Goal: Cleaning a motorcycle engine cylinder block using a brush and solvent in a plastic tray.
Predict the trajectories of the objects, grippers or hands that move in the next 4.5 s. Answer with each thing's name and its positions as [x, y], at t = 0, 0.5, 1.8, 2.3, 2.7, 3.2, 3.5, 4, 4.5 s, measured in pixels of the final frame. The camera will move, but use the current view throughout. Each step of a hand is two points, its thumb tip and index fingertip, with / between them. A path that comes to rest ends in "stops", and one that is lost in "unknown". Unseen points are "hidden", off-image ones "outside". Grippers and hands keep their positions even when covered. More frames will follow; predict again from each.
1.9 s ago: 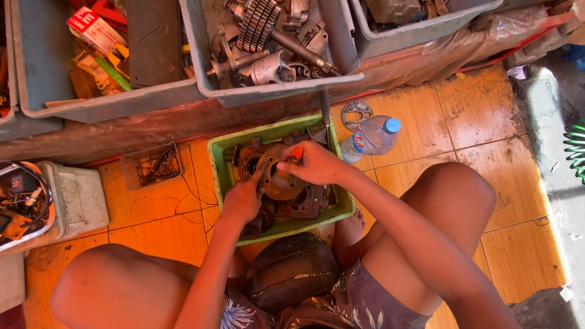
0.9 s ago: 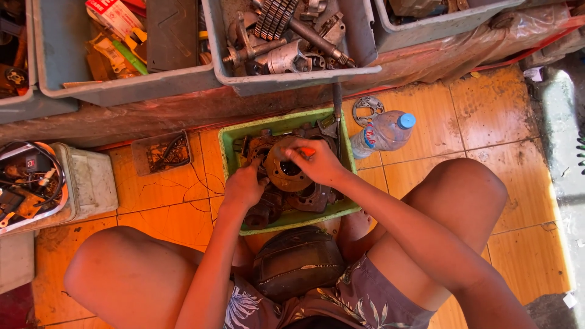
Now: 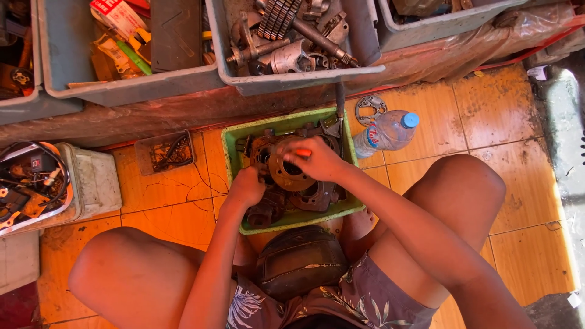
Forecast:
paintbrush with orange-tipped handle: [291, 151] [290, 157] [293, 178] [261, 162] [255, 160] [262, 155] [259, 156] [254, 154] [253, 152]
clear plastic bottle with blue cap: [385, 133] [385, 133] [385, 133] [377, 124] [369, 132] [405, 144] [394, 132] [383, 124] [396, 132]
left hand: [260, 178]/[261, 176] [256, 176]/[254, 170] [297, 179]/[298, 174] [262, 148]/[264, 169] [258, 150]/[260, 159] [263, 148]/[261, 151] [261, 148]/[248, 147] [252, 145]/[250, 151] [254, 142]/[242, 145]
right hand: [281, 154]/[280, 156] [284, 159]/[283, 161] [317, 188]/[325, 169] [365, 130]/[390, 118] [353, 148]/[345, 110] [343, 159]/[325, 131] [330, 145]/[318, 127] [320, 142]/[318, 138] [335, 148]/[331, 138]

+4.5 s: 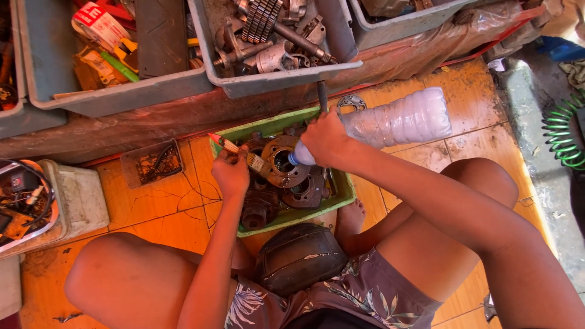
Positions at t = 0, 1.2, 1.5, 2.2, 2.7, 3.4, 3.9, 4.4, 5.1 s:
paintbrush with orange-tipped handle: [243, 156] [242, 154] [243, 155] [245, 154] [245, 156] [244, 155] [255, 151] [304, 151] [291, 153]
clear plastic bottle with blue cap: [377, 125] [398, 119] [404, 135] [375, 139] [376, 140] [366, 125] [373, 133] [375, 128] [375, 128]
left hand: [244, 147]/[232, 151] [244, 146]/[242, 155] [243, 144]/[241, 157] [246, 145]/[239, 152] [246, 147]/[233, 150] [247, 148]/[243, 157] [254, 140]/[253, 158] [306, 165]/[308, 164] [243, 154]/[254, 159]
right hand: [322, 145]/[316, 136] [338, 133]/[336, 129] [340, 149]/[342, 145] [317, 148]/[319, 142] [310, 152]/[311, 140] [356, 132]/[358, 99] [371, 149]/[394, 137] [306, 158]/[313, 168] [289, 155]/[287, 157]

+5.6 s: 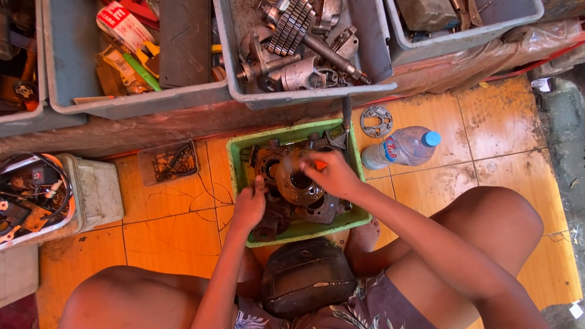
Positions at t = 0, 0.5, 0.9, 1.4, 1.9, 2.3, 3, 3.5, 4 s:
paintbrush with orange-tipped handle: [305, 164] [304, 173] [304, 165] [304, 167] [299, 167] [309, 179] [310, 185] [313, 189] [310, 192]
right hand: [303, 165]/[300, 166] [298, 176]/[296, 179] [299, 164]/[297, 166] [299, 167]/[299, 166] [296, 168]/[293, 167] [306, 184]/[303, 182] [307, 191]/[305, 191] [315, 193]/[315, 197] [312, 192]/[319, 195]

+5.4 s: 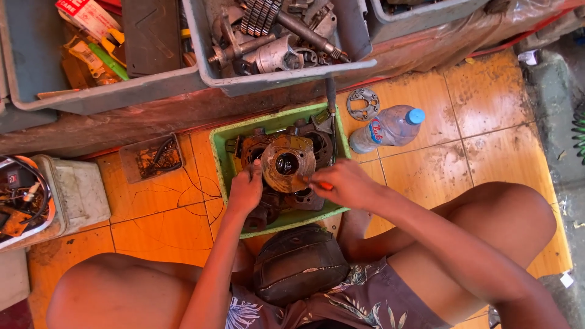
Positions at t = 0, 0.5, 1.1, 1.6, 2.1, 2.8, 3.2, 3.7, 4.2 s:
paintbrush with orange-tipped handle: [311, 182] [302, 194] [316, 161] [307, 183] [320, 155] [303, 140] [305, 142] [313, 129] [302, 143]
right hand: [314, 185]/[321, 188] [303, 192]/[307, 195] [315, 165]/[323, 166] [311, 189]/[309, 193] [325, 160]/[325, 162] [305, 146]/[302, 140] [306, 146]/[309, 144] [307, 127]/[308, 134] [303, 145]/[300, 147]

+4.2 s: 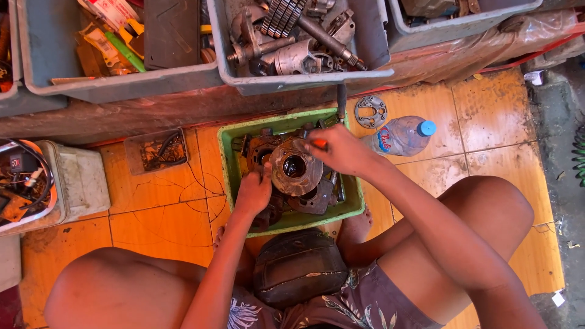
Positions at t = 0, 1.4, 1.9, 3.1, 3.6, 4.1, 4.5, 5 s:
paintbrush with orange-tipped handle: [310, 143] [297, 137] [290, 151] [291, 160] [299, 162] [298, 177] [306, 164] [304, 190]
left hand: [266, 160]/[271, 183] [262, 157]/[268, 167] [243, 152]/[257, 165] [233, 160]/[260, 163] [234, 159]/[261, 164] [246, 158]/[263, 163] [257, 164]/[258, 163] [275, 173]/[267, 172]
right hand: [311, 146]/[308, 148] [296, 138]/[291, 136] [281, 155]/[279, 154] [289, 168]/[281, 161] [295, 166]/[291, 163] [297, 182]/[294, 183] [306, 169]/[305, 170] [300, 191]/[298, 188]

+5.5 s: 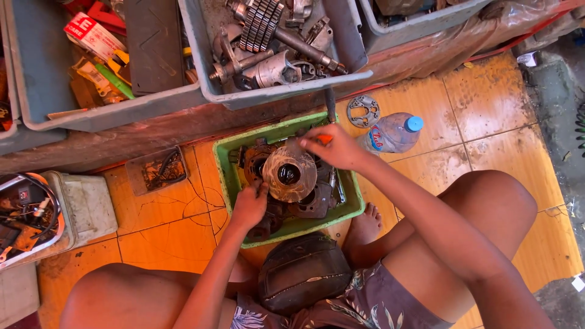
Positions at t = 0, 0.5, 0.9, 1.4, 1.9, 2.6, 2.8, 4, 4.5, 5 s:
paintbrush with orange-tipped handle: [311, 142] [311, 151] [317, 167] [311, 190] [313, 169] [316, 188] [316, 180] [298, 177] [287, 197] [286, 183]
left hand: [268, 182]/[262, 184] [264, 175]/[263, 182] [262, 173]/[262, 183] [261, 172]/[265, 188] [261, 172]/[265, 189] [259, 172]/[268, 198] [260, 173]/[268, 199] [259, 173]/[268, 201] [255, 172]/[265, 201] [254, 171]/[266, 198]
right hand: [304, 142]/[301, 144] [308, 154]/[307, 158] [315, 175]/[318, 178] [311, 197]/[313, 198] [313, 171]/[312, 171] [311, 192]/[314, 191] [315, 189]/[315, 190] [298, 183]/[296, 182] [283, 198]/[280, 196] [283, 188]/[280, 187]

